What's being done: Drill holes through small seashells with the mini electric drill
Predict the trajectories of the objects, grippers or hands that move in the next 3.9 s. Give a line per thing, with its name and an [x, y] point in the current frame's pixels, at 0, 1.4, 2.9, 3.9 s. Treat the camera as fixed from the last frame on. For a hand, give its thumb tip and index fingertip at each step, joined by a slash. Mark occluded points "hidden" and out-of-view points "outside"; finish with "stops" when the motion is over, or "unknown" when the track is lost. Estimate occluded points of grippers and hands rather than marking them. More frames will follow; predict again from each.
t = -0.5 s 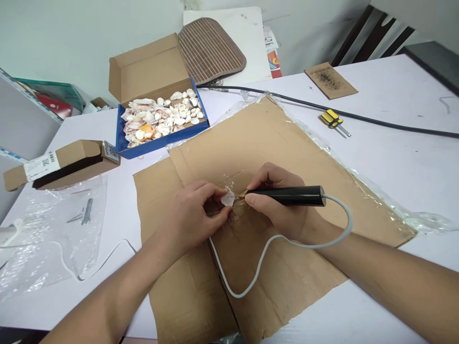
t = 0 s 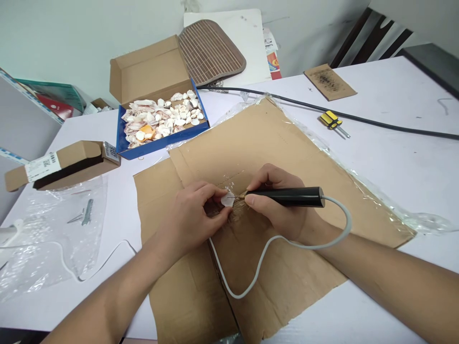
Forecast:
black pen-shaped mini drill: [283, 197] [282, 197] [282, 197] [301, 218]
white power cord with inline switch: [237, 296] [237, 297] [238, 297] [234, 278]
right hand: [247, 194]/[253, 197] [247, 195]/[254, 197] [246, 195]/[255, 197] [253, 207]/[260, 207]

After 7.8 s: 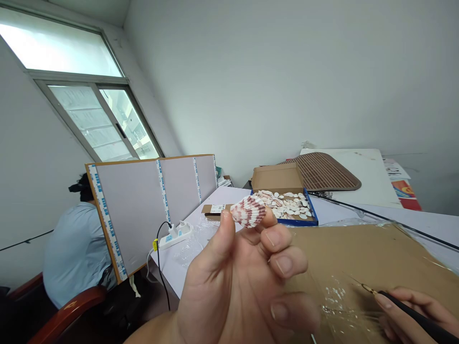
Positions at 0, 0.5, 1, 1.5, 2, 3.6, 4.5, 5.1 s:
small white and maroon seashell: [247, 211] [240, 211] [253, 228] [294, 341] [294, 341] outside outside outside
left hand: [243, 208]/[267, 218] [239, 209]/[262, 216] [253, 230]/[271, 234] outside/[297, 324] [252, 319]/[267, 319] unknown

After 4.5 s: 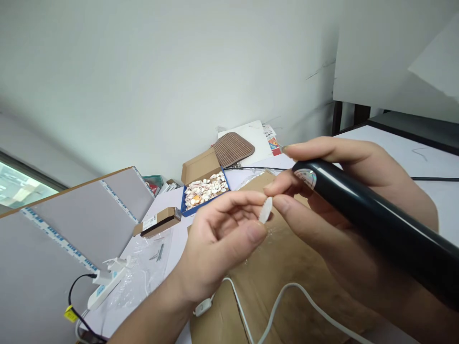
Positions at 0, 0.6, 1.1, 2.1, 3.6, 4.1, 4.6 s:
small white and maroon seashell: [266, 210] [261, 214] [269, 222] [271, 221] [257, 218] [254, 214] [235, 214]
black pen-shaped mini drill: [373, 220] [379, 217] [385, 233] [389, 234] [365, 205] [359, 203] [338, 217]
white power cord with inline switch: [268, 330] [285, 327] [278, 333] [280, 337] [271, 335] [273, 331] [237, 337]
left hand: [270, 225]/[272, 205] [277, 234]/[273, 192] [275, 246]/[284, 197] [278, 244]/[288, 195] [260, 243]/[255, 194] [261, 236]/[253, 194] [238, 224]/[234, 203]
right hand: [270, 195]/[287, 154] [273, 203]/[285, 163] [272, 201]/[282, 164] [271, 207]/[282, 166] [270, 198]/[271, 160] [268, 187]/[266, 159] [291, 174]/[269, 171]

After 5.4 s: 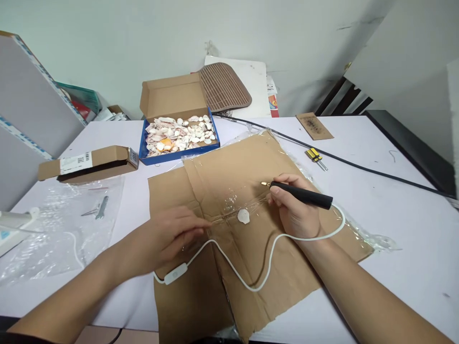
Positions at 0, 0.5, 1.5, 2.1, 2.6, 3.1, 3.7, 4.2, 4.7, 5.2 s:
black pen-shaped mini drill: [299, 193] [292, 190] [300, 208] [306, 210] [311, 226] [315, 204] [302, 230] stops
white power cord with inline switch: [255, 290] [252, 285] [240, 283] [239, 278] [239, 272] [242, 270] [237, 268] stops
left hand: [197, 230]/[211, 231] [174, 268]/[195, 261] [240, 220]/[229, 205] [242, 225]/[244, 215] [241, 227]/[243, 218] [238, 225]/[241, 218] [238, 224]/[240, 218] stops
right hand: [269, 186]/[276, 181] [265, 190]/[269, 186] [265, 196]/[272, 196] [266, 201]/[274, 194] [266, 213]/[277, 215] [281, 199]/[289, 197] [266, 219]/[273, 218] [263, 219]/[271, 219] stops

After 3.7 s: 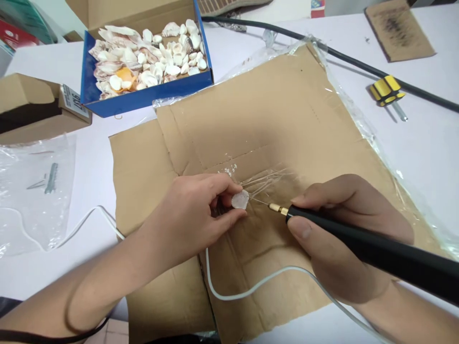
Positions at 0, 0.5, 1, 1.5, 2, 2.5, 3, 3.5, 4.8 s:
right hand: [284, 210]/[301, 212] [279, 207]/[296, 212] [276, 209]/[295, 214] [276, 211]/[295, 217] [271, 210]/[293, 211] [274, 210]/[294, 213] [278, 211]/[294, 214] [271, 209]/[294, 212] [274, 211]/[293, 212]

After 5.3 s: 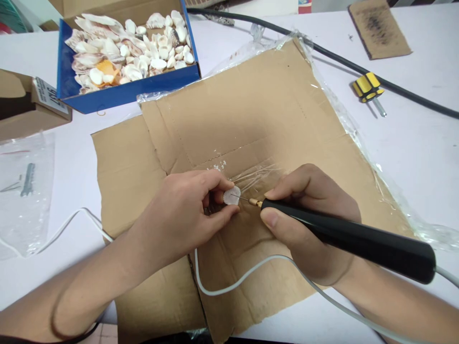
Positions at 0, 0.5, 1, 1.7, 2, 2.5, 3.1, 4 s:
black pen-shaped mini drill: [346, 235] [345, 235] [346, 235] [348, 236] [356, 237] [358, 236] [358, 238] [354, 238]
right hand: [255, 203]/[278, 203] [257, 204]/[278, 206] [259, 205]/[277, 206] [263, 204]/[280, 207] [262, 201]/[284, 206] [254, 200]/[286, 206] [255, 204]/[285, 210] [257, 206]/[281, 207]

